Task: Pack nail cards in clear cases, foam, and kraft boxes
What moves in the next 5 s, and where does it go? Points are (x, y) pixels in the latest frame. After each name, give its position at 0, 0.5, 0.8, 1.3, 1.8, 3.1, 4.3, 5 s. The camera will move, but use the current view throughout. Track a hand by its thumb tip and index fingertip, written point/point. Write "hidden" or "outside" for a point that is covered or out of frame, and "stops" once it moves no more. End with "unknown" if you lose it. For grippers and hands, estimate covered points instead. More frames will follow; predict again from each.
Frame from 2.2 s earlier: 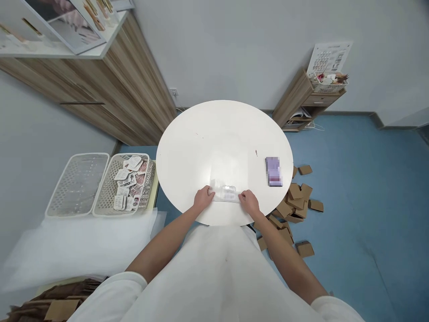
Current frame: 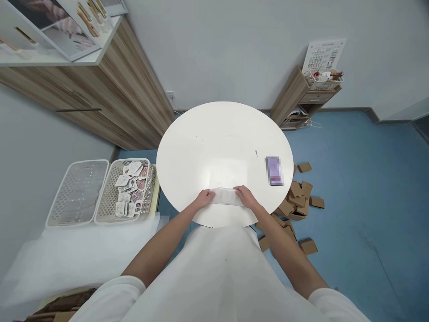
white foam wrapping sheet: (227, 185) (226, 187) (227, 185) (224, 193) (223, 190) (223, 195) (215, 199) (219, 197)
left hand: (215, 193)/(211, 199) (213, 195)/(211, 187) (225, 207)/(228, 194) (225, 209)/(226, 202) (211, 194)/(208, 199) (225, 212)/(230, 198) (208, 205)/(205, 207) (221, 204)/(220, 213)
right hand: (237, 192)/(234, 189) (243, 193)/(242, 185) (231, 207)/(230, 196) (230, 210)/(231, 203) (234, 192)/(234, 192) (231, 200)/(230, 199) (223, 213)/(222, 198) (219, 210)/(221, 198)

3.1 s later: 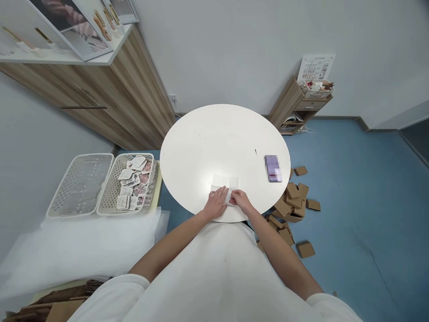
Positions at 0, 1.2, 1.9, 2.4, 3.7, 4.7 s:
white foam wrapping sheet: (225, 189) (216, 193) (221, 190) stops
left hand: (226, 206)/(231, 193) (209, 199)/(207, 201) (222, 197)/(221, 207) (219, 206)/(224, 197) (219, 195)/(216, 190) (219, 200)/(218, 193)
right hand: (232, 194)/(231, 194) (224, 207)/(223, 193) (220, 203)/(222, 193) (225, 207)/(225, 190) (230, 192)/(230, 182) (229, 201)/(228, 191)

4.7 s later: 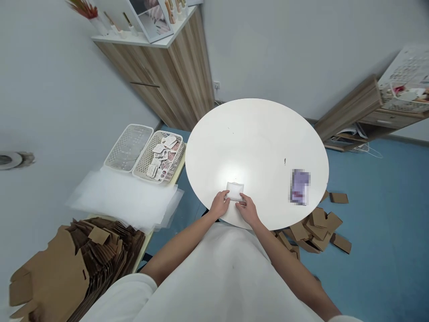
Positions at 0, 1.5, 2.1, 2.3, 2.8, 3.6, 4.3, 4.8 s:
white foam wrapping sheet: (235, 191) (196, 154) stops
kraft cardboard mailer box: hidden hidden (46, 288) (46, 288) (46, 288) (37, 289) outside (45, 285)
left hand: (228, 199)/(229, 191) (188, 168)/(188, 160) (184, 211)/(186, 205) (166, 226)/(167, 217) (66, 290)/(71, 283) (59, 312)/(71, 296) outside/(47, 320) (57, 313)/(55, 296)
right hand: (237, 204)/(240, 193) (195, 170)/(202, 161) (199, 203)/(199, 197) (178, 214)/(179, 209) (83, 267)/(95, 252) (77, 262)/(68, 258) (39, 298)/(65, 266) (93, 255)/(91, 240)

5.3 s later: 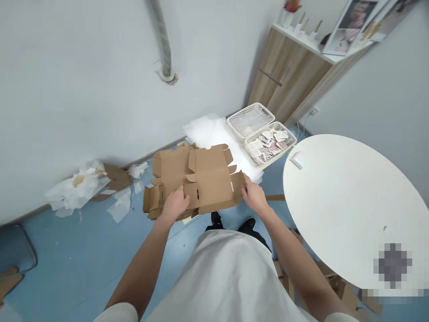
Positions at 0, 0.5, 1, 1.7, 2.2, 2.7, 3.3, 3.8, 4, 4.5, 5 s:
kraft cardboard mailer box: (213, 178) (311, 180) (345, 218) (343, 208) (344, 206) (345, 205) (344, 208) (337, 214) (333, 214) (324, 210) (326, 212)
left hand: (186, 195)/(185, 190) (277, 182)/(273, 180) (313, 197)/(309, 196) (315, 211)/(323, 205) (310, 214)/(313, 216) (314, 214)/(319, 214) (313, 214)/(318, 212) (300, 215)/(327, 207) (299, 217)/(326, 208) (290, 198)/(294, 189) (307, 207)/(306, 197)
right hand: (244, 187)/(243, 174) (341, 207)/(342, 195) (363, 254)/(357, 245) (343, 250)/(363, 253) (362, 229)/(368, 231) (365, 216)/(360, 215) (363, 223)/(361, 218) (348, 228)/(361, 226) (314, 232)/(334, 218) (308, 233)/(330, 218) (303, 232)/(327, 215)

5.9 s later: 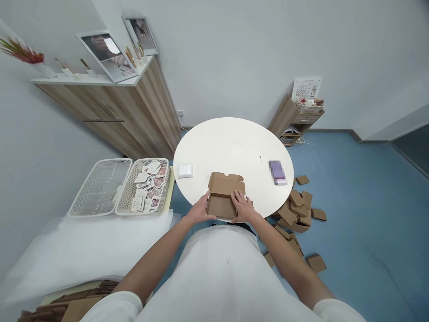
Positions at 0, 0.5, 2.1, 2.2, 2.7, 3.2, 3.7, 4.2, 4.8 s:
kraft cardboard mailer box: (225, 196) (227, 194) (227, 192) (227, 191) (237, 186) (240, 180) (245, 173) stops
left hand: (216, 218)/(210, 192) (215, 221)/(215, 192) (224, 221)/(217, 190) (225, 220)/(218, 191) (233, 212)/(225, 185) (231, 203)/(226, 193) (236, 196)/(232, 184) (232, 200)/(225, 189) (188, 184)/(178, 177)

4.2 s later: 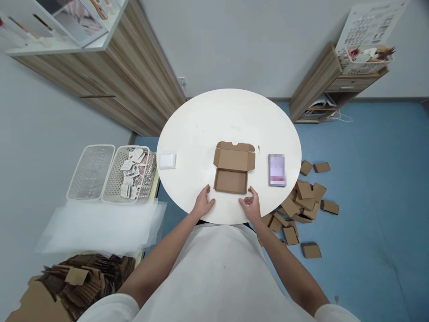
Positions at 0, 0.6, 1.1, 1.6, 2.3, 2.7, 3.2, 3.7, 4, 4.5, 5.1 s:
white foam wrapping sheet: (168, 161) (168, 161) (161, 159) (170, 172) (229, 179) (228, 180) (215, 181) (215, 181) (215, 181) (215, 181) hidden
kraft cardboard mailer box: (233, 168) (233, 168) (233, 168) (233, 168) (233, 168) (233, 168) (233, 169) (225, 165) (220, 167) (219, 174) (219, 182)
left hand: (213, 199)/(209, 184) (167, 177)/(158, 168) (161, 164)/(161, 159) (172, 176)/(173, 171) (224, 186)/(225, 175) (225, 193)/(225, 179) (220, 177)/(217, 168) (205, 158)/(213, 162) (194, 160)/(206, 163) (193, 165)/(204, 164) (207, 188)/(208, 181)
right hand: (241, 199)/(251, 186) (185, 188)/(188, 180) (167, 167)/(173, 160) (181, 179)/(185, 176) (236, 189)/(234, 182) (234, 192)/(233, 184) (249, 176)/(252, 167) (247, 156)/(237, 161) (245, 158)/(233, 161) (247, 165)/(234, 165) (235, 190)/(233, 182)

